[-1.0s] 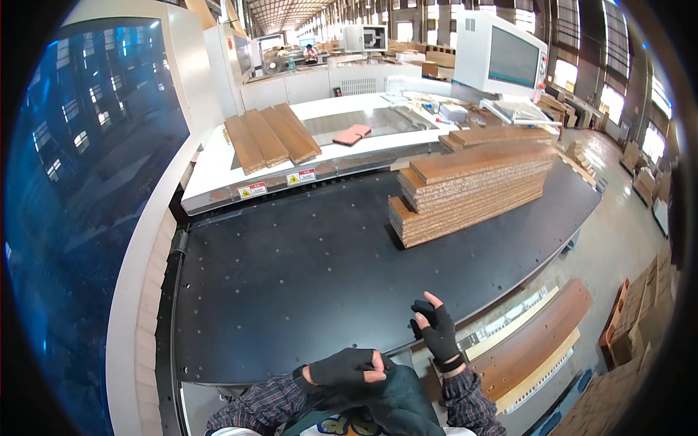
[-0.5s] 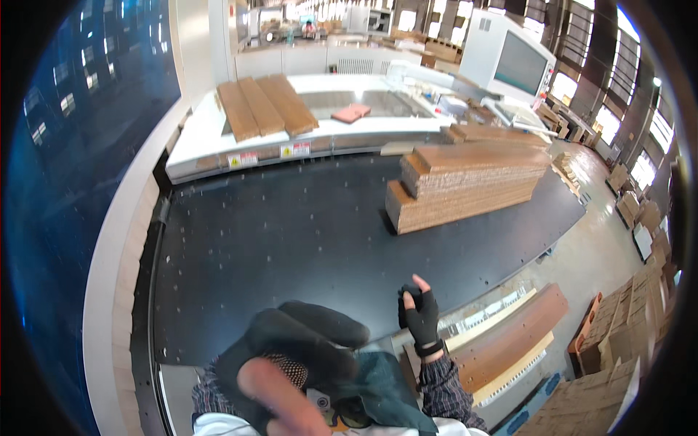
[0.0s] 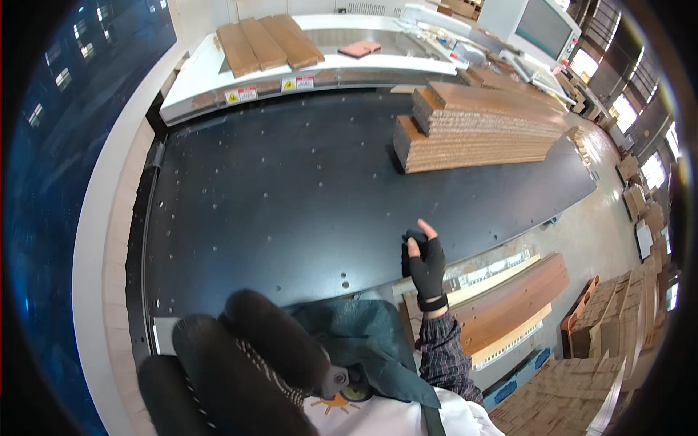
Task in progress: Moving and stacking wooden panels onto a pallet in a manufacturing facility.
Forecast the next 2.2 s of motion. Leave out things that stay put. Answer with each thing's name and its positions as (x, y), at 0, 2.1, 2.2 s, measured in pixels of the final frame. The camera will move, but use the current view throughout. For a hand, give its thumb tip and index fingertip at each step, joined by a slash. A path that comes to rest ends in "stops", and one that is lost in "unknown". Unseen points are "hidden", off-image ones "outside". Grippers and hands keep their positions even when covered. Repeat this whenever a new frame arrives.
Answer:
left hand: outside (345, 357)/(339, 364) outside

